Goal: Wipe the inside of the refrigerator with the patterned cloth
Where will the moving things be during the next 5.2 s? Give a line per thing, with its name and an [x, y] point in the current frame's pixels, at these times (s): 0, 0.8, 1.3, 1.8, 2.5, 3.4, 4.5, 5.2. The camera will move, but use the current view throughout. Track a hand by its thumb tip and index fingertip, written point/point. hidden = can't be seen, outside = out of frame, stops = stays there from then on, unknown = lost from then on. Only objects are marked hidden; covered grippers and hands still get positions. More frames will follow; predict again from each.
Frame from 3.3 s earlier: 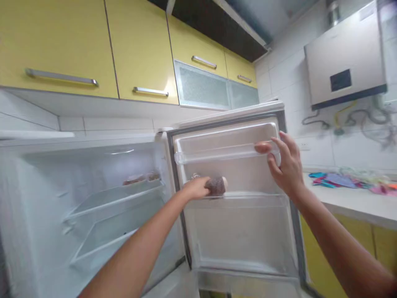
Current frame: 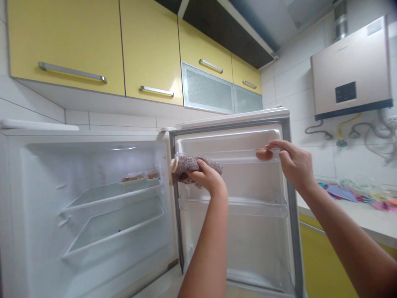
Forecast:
brown and cream patterned cloth: [193, 168] [232, 146] [202, 156] [197, 157] [236, 157] [206, 159] [196, 145] hidden
left hand: [200, 160]/[187, 162] [263, 165]/[259, 145] [222, 156]/[211, 152] [215, 154]/[205, 157] [241, 149]/[242, 149] [185, 158]/[187, 154] [186, 158]/[186, 157] [185, 158]/[185, 157]
right hand: [283, 152]/[268, 146] [278, 152]/[268, 145] [279, 152]/[267, 146] [277, 153]/[266, 146] [242, 150]/[234, 134] [197, 160]/[200, 152] [196, 142]/[189, 142] unknown

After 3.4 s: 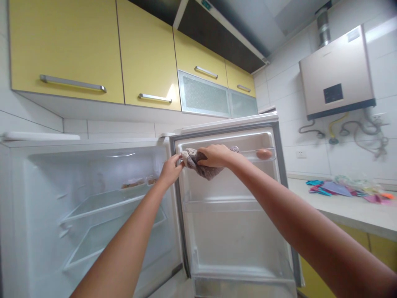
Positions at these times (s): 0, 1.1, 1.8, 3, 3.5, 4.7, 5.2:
brown and cream patterned cloth: [205, 162] [195, 149] hidden [198, 151] [203, 157] [212, 163] [179, 251]
left hand: [185, 162]/[187, 158] [186, 162]/[187, 161] [186, 161]/[186, 161] [184, 161]/[185, 160] [182, 166]/[185, 159] [185, 168]/[187, 156] [165, 238]/[185, 230]
right hand: [198, 163]/[199, 156] [195, 146]/[189, 146] unknown

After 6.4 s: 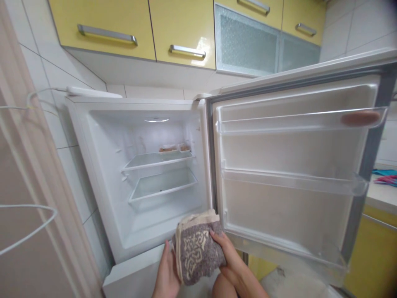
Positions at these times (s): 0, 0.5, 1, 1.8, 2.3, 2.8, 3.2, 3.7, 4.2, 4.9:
brown and cream patterned cloth: [198, 248] [178, 246] [170, 226] [170, 222] [168, 229] [169, 227] [163, 229] [193, 215] [182, 223] [158, 231]
left hand: [176, 241]/[186, 234] [168, 245]/[164, 236] [161, 228]/[160, 220] [163, 219]/[165, 214] [163, 242]/[163, 239] [152, 225]/[155, 218] [140, 236]/[146, 228] [143, 236]/[148, 231] [145, 234]/[150, 229] [145, 239]/[148, 230]
right hand: [211, 233]/[206, 228] [189, 228]/[189, 224] [179, 216]/[181, 216] [177, 207]/[177, 208] [176, 228]/[175, 229] [165, 224]/[166, 215] [146, 235]/[151, 224] [184, 214]/[188, 208] [171, 225]/[175, 217] [144, 240]/[146, 228]

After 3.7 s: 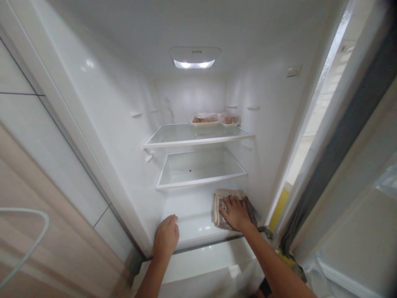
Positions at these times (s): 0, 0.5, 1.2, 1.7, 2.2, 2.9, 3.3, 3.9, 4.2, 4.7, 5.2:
brown and cream patterned cloth: [233, 210] [222, 221] [190, 225] [237, 216] [236, 212] [212, 199] [183, 200] [226, 192] [228, 199] [230, 204] hidden
left hand: [172, 225]/[177, 217] [175, 224]/[180, 217] [176, 233]/[178, 221] [176, 230]/[181, 220] [178, 231]/[182, 220] [178, 233]/[182, 219] [176, 234]/[180, 221] [176, 233]/[181, 220] stops
right hand: [221, 208]/[225, 198] [208, 222]/[210, 209] [175, 235]/[176, 217] [229, 219]/[229, 207] [224, 211]/[225, 202] [201, 196]/[203, 188] [166, 207]/[168, 194] [216, 188]/[219, 182] [222, 200]/[224, 191] [222, 208]/[226, 198] unknown

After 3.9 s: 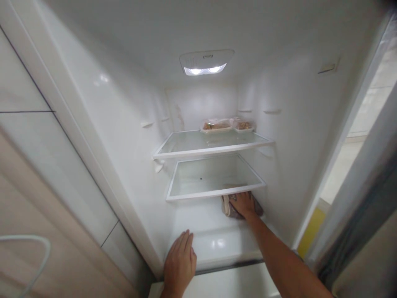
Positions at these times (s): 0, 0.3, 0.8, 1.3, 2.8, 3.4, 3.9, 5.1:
brown and cream patterned cloth: [241, 203] [244, 212] [247, 218] hidden [194, 212] [249, 224] [240, 210] [243, 208]
right hand: [229, 199]/[233, 192] [238, 213]/[239, 202] [238, 222]/[242, 210] unknown

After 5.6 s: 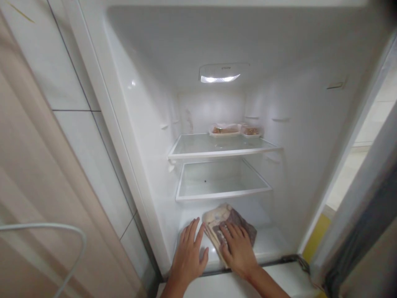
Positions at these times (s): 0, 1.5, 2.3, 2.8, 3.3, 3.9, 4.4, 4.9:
brown and cream patterned cloth: [229, 233] [206, 209] [176, 208] [181, 190] [184, 178] [182, 193] [172, 225] [184, 182]
left hand: [202, 247]/[204, 224] [204, 227]/[217, 208] [181, 236]/[184, 223] unknown
right hand: [223, 243]/[219, 227] [248, 227]/[240, 226] [248, 228]/[241, 228] [249, 230]/[241, 229] stops

